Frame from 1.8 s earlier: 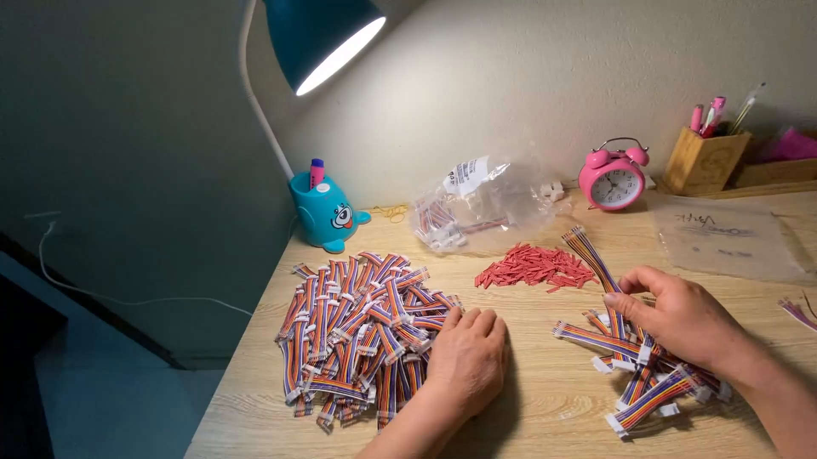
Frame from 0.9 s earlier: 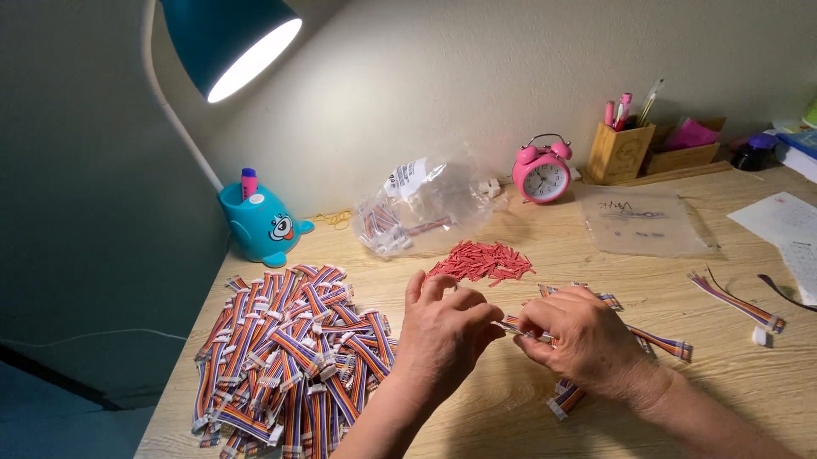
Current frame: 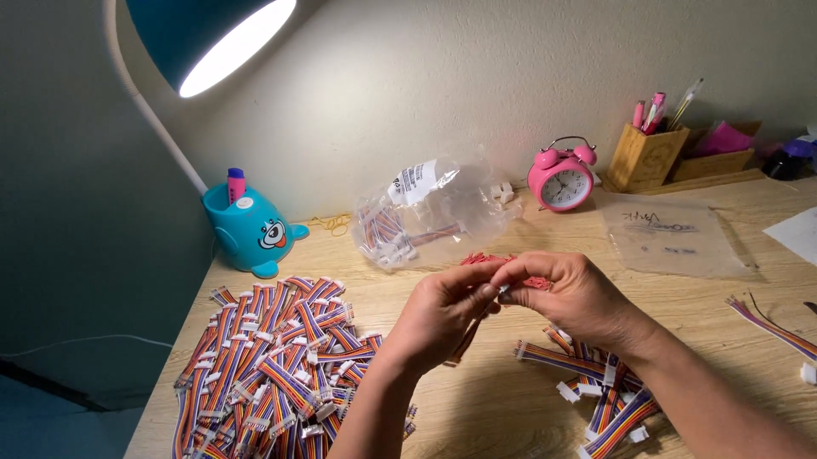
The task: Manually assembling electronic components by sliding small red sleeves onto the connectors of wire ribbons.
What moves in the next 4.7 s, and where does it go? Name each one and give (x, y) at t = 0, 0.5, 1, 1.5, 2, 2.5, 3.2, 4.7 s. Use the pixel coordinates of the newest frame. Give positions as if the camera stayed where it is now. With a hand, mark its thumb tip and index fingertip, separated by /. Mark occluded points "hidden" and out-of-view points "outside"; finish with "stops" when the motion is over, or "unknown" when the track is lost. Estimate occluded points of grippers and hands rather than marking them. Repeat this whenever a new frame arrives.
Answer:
multicolored wire ribbon with white connector: (474, 329) (477, 286) (487, 258) (483, 258) (487, 264) (492, 277) (494, 278) (504, 283)
left hand: (499, 289)/(510, 263) (446, 259)/(451, 250) (455, 268)/(446, 268) (451, 265)/(445, 265) (460, 269)/(457, 260) (473, 272)/(471, 265) (476, 274)/(472, 267) (480, 280)/(481, 272)
right hand: (492, 296)/(485, 285) (507, 293)/(509, 292) (509, 302)/(513, 306) (507, 289)/(505, 289) (516, 269)/(508, 266) (484, 282)/(480, 273) (484, 284)/(481, 270) (487, 289)/(486, 279)

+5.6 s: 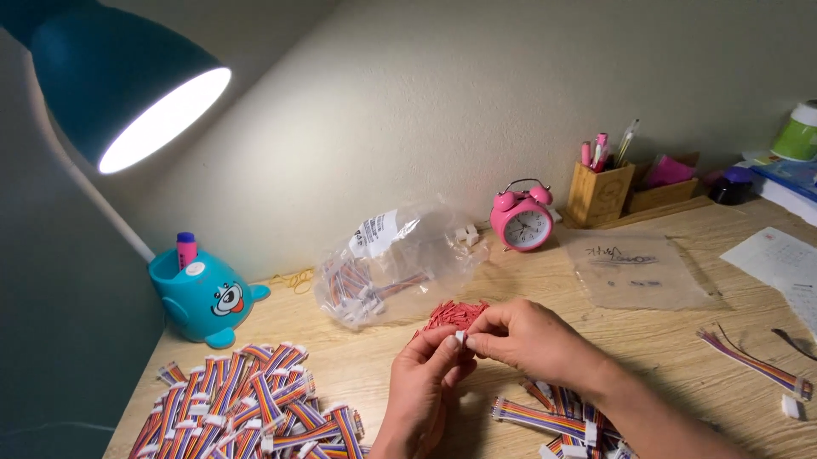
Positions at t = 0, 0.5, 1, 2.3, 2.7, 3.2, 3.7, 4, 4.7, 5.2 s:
multicolored wire ribbon with white connector: (466, 339) (469, 341) (471, 342) (480, 327) (481, 329) (476, 312) (485, 316) (489, 317) (473, 339) (468, 348)
multicolored wire ribbon with white connector: hidden hidden hidden hidden hidden (514, 303) (497, 311) (492, 308) (505, 337) (492, 346)
left hand: (456, 339)/(458, 334) (463, 342)/(462, 337) (466, 344)/(464, 338) (440, 337)/(441, 324) (442, 336)/(444, 323) (439, 336)/(438, 325) (450, 335)/(453, 328) (452, 334)/(452, 332) (461, 343)/(457, 326) (465, 348)/(463, 335)
right hand: (467, 342)/(468, 351) (480, 349)/(480, 357) (479, 355)/(481, 358) (724, 400)/(701, 383) (530, 442)/(549, 409) (499, 332)/(501, 305) (469, 319)/(467, 322) (465, 347)/(486, 367) (493, 340)/(491, 338) (480, 342)/(490, 350)

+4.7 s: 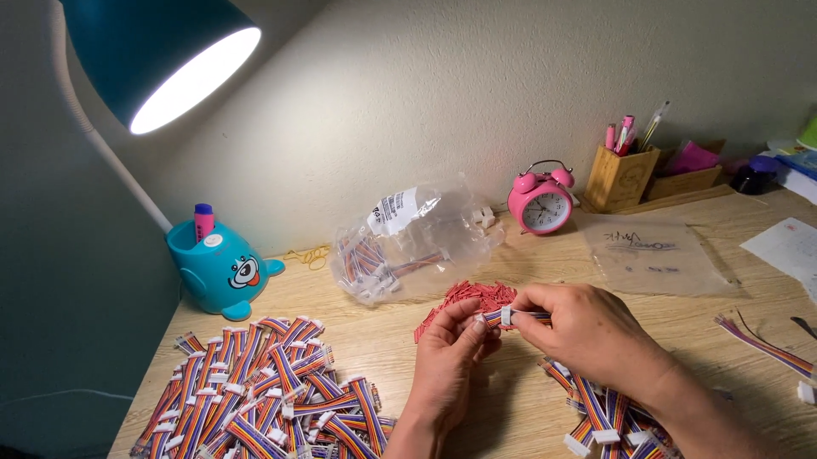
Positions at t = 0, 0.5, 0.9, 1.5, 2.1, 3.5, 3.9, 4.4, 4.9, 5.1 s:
multicolored wire ribbon with white connector: (495, 317) (490, 326) (490, 329) (490, 323) (489, 324) (486, 321) (487, 340) (474, 354) hidden hidden
multicolored wire ribbon with white connector: (531, 316) (516, 325) (518, 330) (525, 323) (521, 325) (529, 317) (520, 334) (524, 316) (475, 316) (483, 284)
left hand: (483, 321)/(479, 305) (487, 327)/(485, 314) (488, 328)/(489, 318) (484, 326)/(482, 315) (484, 325)/(482, 316) (471, 325)/(470, 316) (482, 342)/(483, 334) (443, 343)/(446, 331) (463, 308)/(474, 314) (445, 283)/(445, 280)
right hand: (519, 319)/(516, 317) (505, 320)/(515, 328) (505, 329)/(511, 333) (515, 320)/(514, 328) (505, 324)/(508, 327) (513, 331)/(504, 300) (494, 344)/(504, 354) (493, 332)/(479, 316) (494, 320)/(455, 299) (499, 295)/(482, 251)

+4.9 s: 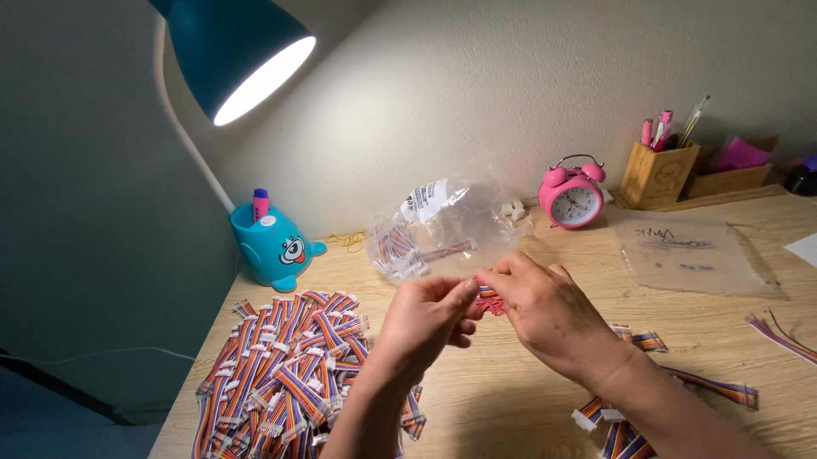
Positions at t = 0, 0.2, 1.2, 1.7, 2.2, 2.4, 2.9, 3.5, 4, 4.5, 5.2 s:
multicolored wire ribbon with white connector: (489, 292) (499, 265) (493, 255) (496, 266) (498, 273) (497, 273) (504, 276) (519, 295) (514, 281) stops
left hand: (477, 283)/(488, 290) (463, 262)/(465, 261) (458, 265)/(462, 263) (472, 270)/(476, 264) (478, 268)/(483, 266) (479, 269)/(483, 265) (488, 270)/(492, 266) (502, 279)/(501, 290) (500, 273)/(499, 281) (499, 279)/(504, 274) (501, 277)/(507, 273)
right hand: (506, 297)/(472, 277) (512, 275)/(499, 235) (515, 280)/(508, 279) (515, 262)/(514, 268) (510, 270)/(514, 264) (514, 264)/(518, 267) (509, 269)/(510, 269) (502, 279)/(500, 281) (494, 283)/(492, 271) (507, 283)/(504, 270) (500, 284)/(497, 273)

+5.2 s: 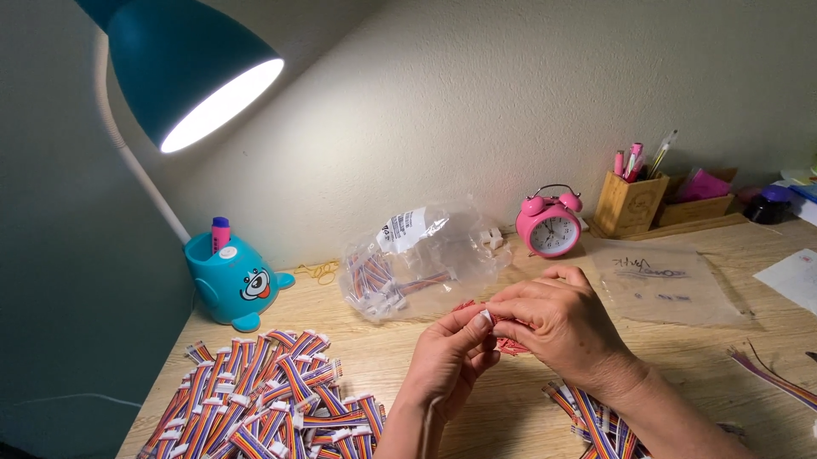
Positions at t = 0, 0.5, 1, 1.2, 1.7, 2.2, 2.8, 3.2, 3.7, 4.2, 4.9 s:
multicolored wire ribbon with white connector: (502, 321) (499, 320) (500, 295) (489, 293) (493, 295) (501, 298) (489, 323) (487, 327) (489, 328) (486, 326) (388, 445)
multicolored wire ribbon with white connector: hidden hidden (594, 424) (594, 424) (590, 424) (611, 395) (516, 325) (515, 329) (512, 331) (510, 328) (512, 323)
left hand: (489, 316)/(494, 310) (484, 317)/(486, 311) (465, 311)/(460, 301) (457, 313)/(452, 301) (459, 312)/(456, 301) (463, 314)/(463, 304) (480, 323)/(481, 317) (484, 325)/(488, 319) (486, 328)/(489, 319) (485, 324)/(488, 318) (364, 382)/(384, 374)
right hand: (489, 325)/(485, 313) (484, 327)/(484, 315) (540, 319)/(536, 311) (595, 401)/(573, 398) outside (594, 389)/(581, 384) (510, 322)/(514, 330) (506, 323)/(513, 331) (504, 327)/(509, 334) (503, 324)/(510, 330) (508, 321)/(490, 326)

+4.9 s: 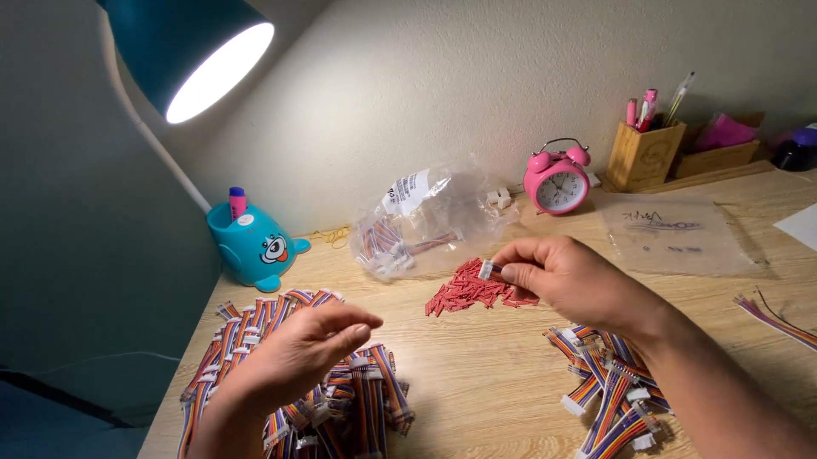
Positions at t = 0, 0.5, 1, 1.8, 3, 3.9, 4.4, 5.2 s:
multicolored wire ribbon with white connector: (504, 273) (436, 221) (476, 234) (485, 259) (499, 273) (507, 268) (512, 261) (499, 268)
multicolored wire ribbon with white connector: hidden hidden hidden hidden hidden (582, 382) (586, 386) (532, 266)
left hand: (366, 329)/(386, 322) (392, 232)/(398, 224) (442, 243)/(444, 238) (466, 264)/(467, 258) (486, 271)/(485, 265) (477, 270)/(478, 261) (475, 266)/(476, 259) (486, 267)/(489, 260)
right hand: (503, 272)/(486, 277) (488, 265)/(483, 267) (466, 305)/(473, 303) (500, 268)/(494, 256) (486, 280)/(480, 260) (515, 253)/(510, 232) (599, 423)/(594, 413) (525, 268)/(530, 278)

